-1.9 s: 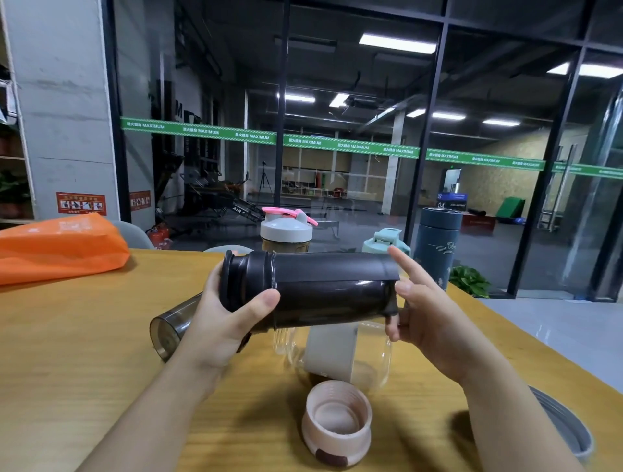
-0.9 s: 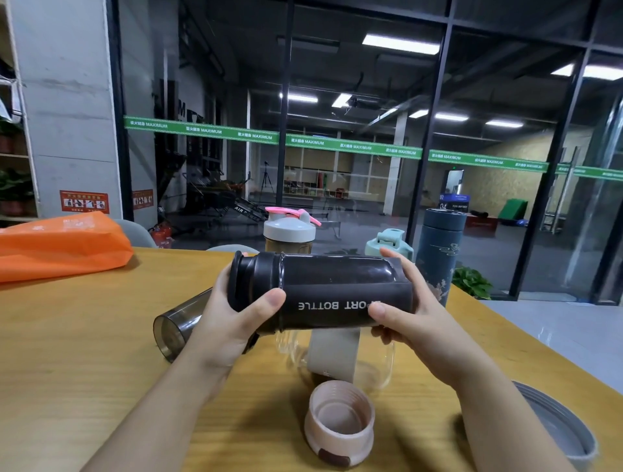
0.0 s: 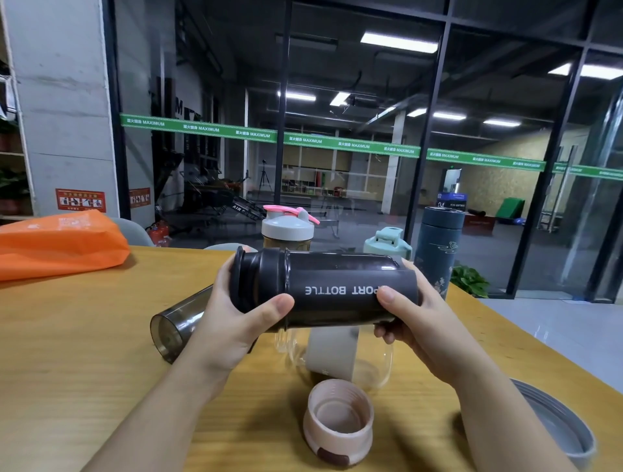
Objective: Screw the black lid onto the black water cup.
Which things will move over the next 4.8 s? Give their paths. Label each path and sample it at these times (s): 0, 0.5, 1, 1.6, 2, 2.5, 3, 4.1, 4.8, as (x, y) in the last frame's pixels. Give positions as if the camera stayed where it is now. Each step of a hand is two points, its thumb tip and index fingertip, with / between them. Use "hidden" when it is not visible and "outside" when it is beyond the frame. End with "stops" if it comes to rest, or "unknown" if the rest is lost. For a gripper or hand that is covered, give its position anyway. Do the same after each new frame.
black sport bottle: (350, 289) (348, 291) (352, 296) (341, 291) (337, 289) (338, 291) (344, 293) stops
left hand: (295, 317)/(264, 250) (294, 311)/(263, 253) (296, 319)/(269, 254) (286, 303)/(261, 256) (277, 291)/(263, 263) (282, 297)/(268, 267) (285, 309)/(267, 255) (283, 295)/(269, 261) (291, 308)/(266, 254)
right hand: (372, 296)/(374, 259) (394, 300)/(374, 257) (410, 273)/(386, 302) (385, 285)/(380, 256) (389, 320)/(382, 252) (387, 330)/(383, 247) (397, 302)/(377, 265) (376, 324)/(375, 249) (389, 280)/(371, 304)

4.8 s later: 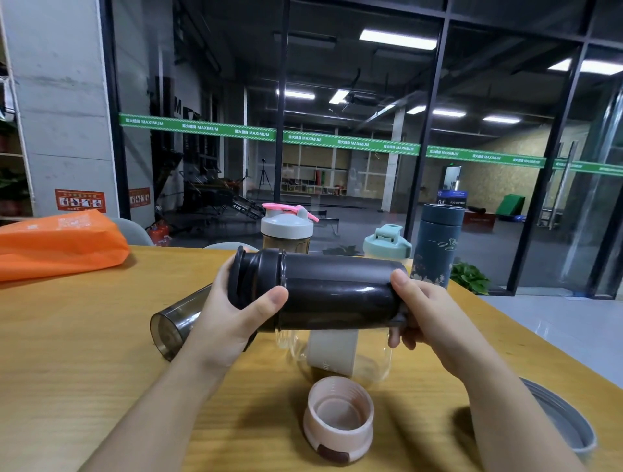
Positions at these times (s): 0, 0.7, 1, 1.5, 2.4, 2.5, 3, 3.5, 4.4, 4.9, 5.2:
black sport bottle: (344, 292) (332, 290) (332, 289) (343, 292) (330, 286) (331, 287) (343, 286) (346, 278) (376, 272) (416, 295) (419, 310)
black lid: (254, 287) (243, 292) (243, 292) (253, 285) (246, 294) (245, 292) (253, 284) (256, 277) (321, 259) (408, 239) (420, 251)
left hand: (290, 305)/(266, 252) (262, 271)/(266, 263) (260, 273)/(266, 263) (284, 293)/(259, 245) (257, 271)/(270, 264) (265, 265)/(265, 260) (290, 310)/(256, 247) (293, 305)/(246, 235) (296, 275)/(267, 247) (335, 374)/(335, 375) (337, 380)/(342, 391)
right hand: (388, 276)/(371, 301) (364, 322)/(375, 241) (371, 310)/(376, 242) (389, 266)/(385, 303) (352, 306)/(364, 259) (350, 298)/(364, 263) (380, 276)/(370, 283) (369, 265)/(377, 259) (361, 302)/(384, 239) (387, 293)/(433, 278) (390, 299)/(435, 300)

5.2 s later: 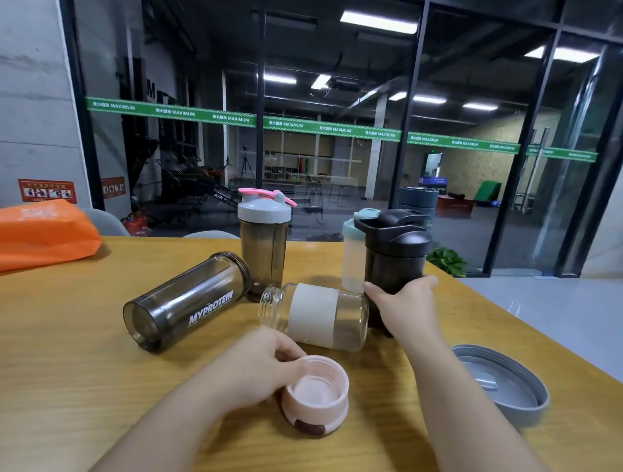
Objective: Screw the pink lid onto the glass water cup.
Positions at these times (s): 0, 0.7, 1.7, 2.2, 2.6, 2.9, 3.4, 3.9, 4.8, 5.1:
pink lid: (315, 394) (297, 333) (225, 298) (222, 304) (242, 299) (241, 293) (241, 311) (252, 311) (251, 327) (254, 324)
glass cup with pale sleeve: (314, 316) (314, 316) (314, 316) (312, 308) (312, 313) (308, 311) (308, 314) (332, 312) (328, 326) (333, 325)
left hand: (315, 359)/(319, 369) (291, 301)/(288, 313) (204, 284)/(226, 290) (203, 289)/(236, 291) (230, 269)/(241, 275) (264, 272)/(244, 271) (247, 285)/(251, 305) (256, 280)/(263, 297) (265, 289)/(268, 317) (278, 299)/(272, 299)
right hand: (366, 280)/(409, 279) (368, 286)/(410, 287) (340, 274)/(347, 277) (305, 336)/(324, 269) (314, 339)/(326, 283) (312, 331)/(351, 290) (318, 319)/(352, 292) (351, 297)/(342, 296) (343, 319)/(345, 281) (348, 314)/(350, 279)

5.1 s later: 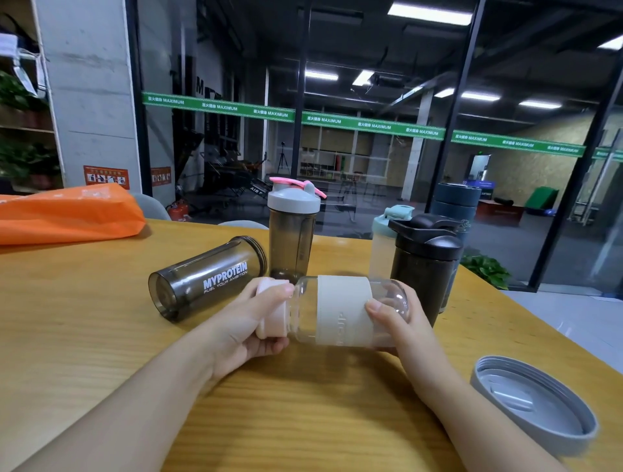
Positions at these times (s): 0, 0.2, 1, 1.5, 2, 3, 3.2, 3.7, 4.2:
pink lid: (273, 308) (275, 301) (280, 297) (284, 292) (294, 295) (291, 299) (290, 302) stops
left hand: (299, 287)/(294, 288) (300, 297)/(296, 270) (311, 281)/(300, 263) (280, 259)/(291, 260) (299, 293)/(302, 258) (292, 284)/(298, 284) (285, 305)/(299, 273) (284, 272)/(287, 259) (292, 285)/(294, 291)
right hand: (369, 309)/(375, 275) (375, 287)/(374, 285) (378, 283)/(371, 287) (386, 283)/(373, 289) (392, 285)/(375, 297) (388, 284)/(373, 297) stops

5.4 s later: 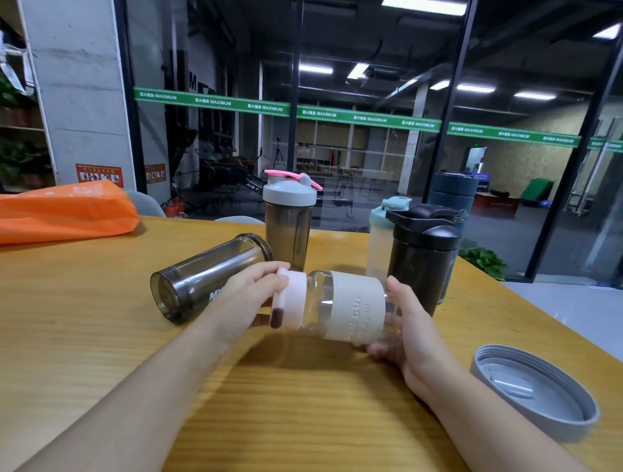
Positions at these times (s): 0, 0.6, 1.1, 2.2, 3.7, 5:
pink lid: (289, 299) (286, 306) (289, 301) (288, 306) (288, 304) (273, 249)
glass cup with pale sleeve: (354, 308) (352, 311) (352, 307) (352, 309) (354, 308) (318, 275)
left hand: (291, 274)/(299, 267) (283, 268)/(290, 275) (290, 276)/(296, 289) (284, 267)/(295, 308) (306, 295)/(304, 284) (307, 260)/(284, 233)
right hand: (384, 277)/(368, 287) (380, 278)/(365, 288) (382, 277)/(367, 287) (381, 278)/(368, 285) (382, 278)/(366, 283) (321, 333)/(352, 253)

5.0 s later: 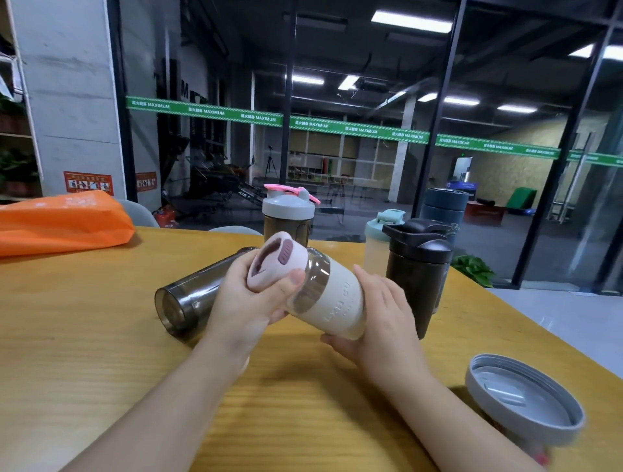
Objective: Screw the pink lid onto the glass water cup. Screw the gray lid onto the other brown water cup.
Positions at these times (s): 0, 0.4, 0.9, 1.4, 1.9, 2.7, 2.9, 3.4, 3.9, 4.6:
pink lid: (277, 265) (334, 255) (361, 248) (368, 249) (360, 242) (344, 236) stops
glass cup with pale sleeve: (329, 295) (349, 298) (359, 300) (358, 303) (347, 298) (348, 291) stops
brown MYPROTEIN shaker cup: (201, 295) (218, 291) (229, 289) (232, 293) (235, 296) (231, 306) (230, 311) (281, 335) (353, 359) (361, 365)
gray lid with pink cap: (524, 399) (524, 399) (524, 399) (524, 399) (524, 399) (524, 399) (524, 399) (524, 399) (524, 399) (513, 388)
left hand: (311, 276)/(287, 248) (267, 277)/(241, 238) (237, 291)/(227, 255) (234, 306)/(218, 261) (244, 309)/(221, 265) (233, 331)/(190, 297) (223, 328)/(183, 303) (255, 338)/(236, 328) (320, 364)/(301, 341) (329, 371)/(302, 338)
right hand: (322, 345)/(351, 266) (336, 332)/(360, 284) (332, 332)/(361, 301) (332, 328)/(364, 304) (339, 317)/(360, 303) (360, 341)/(363, 314) (363, 350)/(362, 323) (418, 351)/(409, 334) (485, 363)/(511, 331) (460, 391)/(570, 352)

